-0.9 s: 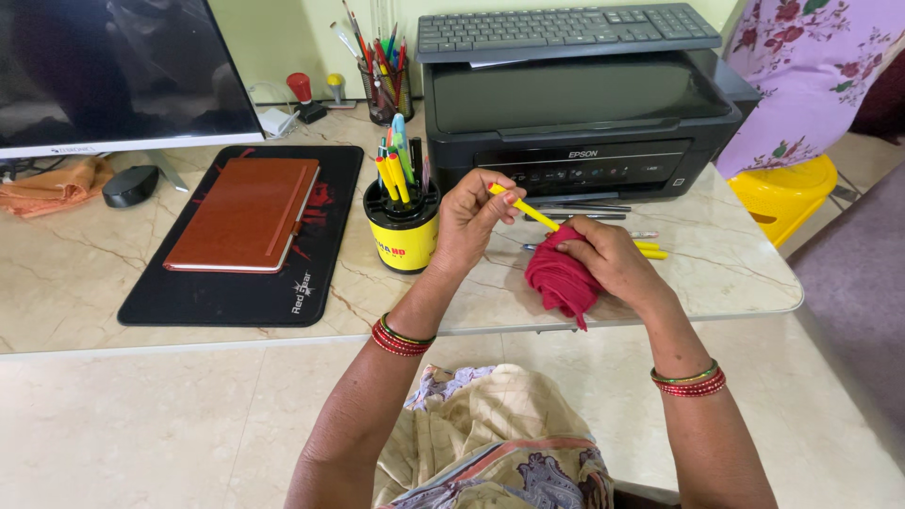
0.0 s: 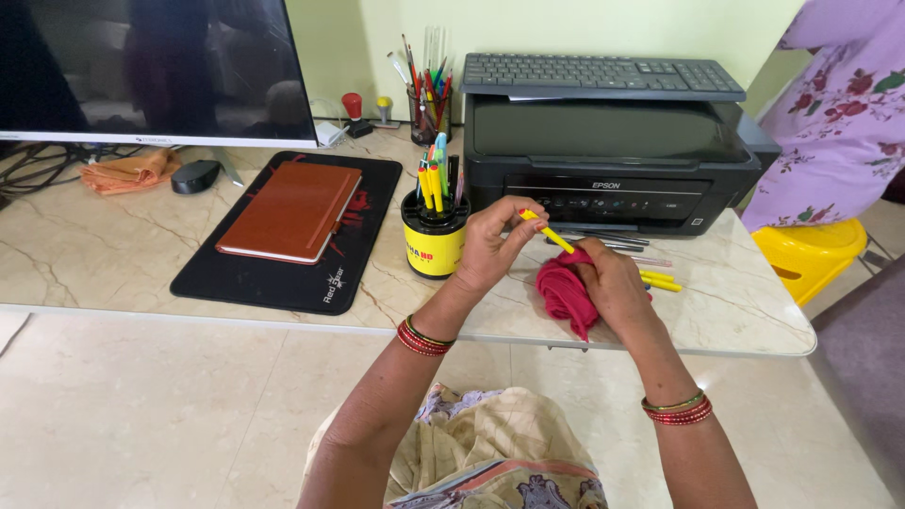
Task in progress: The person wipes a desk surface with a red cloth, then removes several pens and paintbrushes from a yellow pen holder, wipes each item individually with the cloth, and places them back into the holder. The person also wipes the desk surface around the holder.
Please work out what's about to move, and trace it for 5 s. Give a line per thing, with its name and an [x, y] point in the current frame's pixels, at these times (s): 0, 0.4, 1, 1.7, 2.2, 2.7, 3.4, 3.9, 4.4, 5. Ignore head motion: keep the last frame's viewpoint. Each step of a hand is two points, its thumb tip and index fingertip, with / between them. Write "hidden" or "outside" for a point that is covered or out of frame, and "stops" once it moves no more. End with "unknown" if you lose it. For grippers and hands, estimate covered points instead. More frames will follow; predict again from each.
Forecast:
yellow pen with red tip: [549, 233] [548, 236] [551, 245] [508, 162] [464, 166] [455, 175] [417, 197] stops
red cloth: [567, 293] [566, 293] [592, 293] stops
left hand: [540, 223]/[536, 211] [543, 224]/[532, 209] [554, 249]/[546, 236] [551, 304]/[554, 274] [559, 290]/[565, 265] [552, 281]/[562, 264] [554, 281]/[558, 261] [548, 300]/[548, 273] [548, 298]/[547, 276] [543, 305]/[543, 285]
right hand: [580, 261]/[577, 247] [580, 265]/[576, 250] [545, 251]/[549, 237] [509, 158]/[520, 128] [462, 164]/[466, 138] [449, 182]/[454, 159] [456, 229]/[454, 191] [417, 369]/[409, 313] [441, 354]/[395, 324] [438, 383]/[397, 336]

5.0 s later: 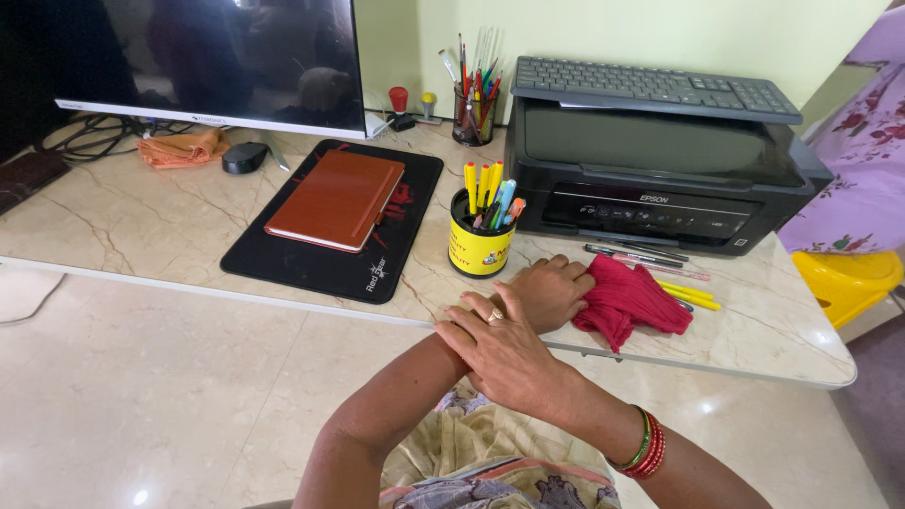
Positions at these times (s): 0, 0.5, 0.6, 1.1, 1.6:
red cloth: [628, 301] [628, 301] [628, 301] [615, 286] [537, 267]
left hand: [584, 306]/[585, 286] [566, 321]/[577, 280] [550, 313]/[551, 297] [481, 250]/[434, 179] [482, 259]/[439, 193]
right hand: [476, 371]/[441, 320] [491, 363]/[505, 290] [524, 329]/[545, 277] [582, 283]/[582, 266] [513, 279]/[504, 257]

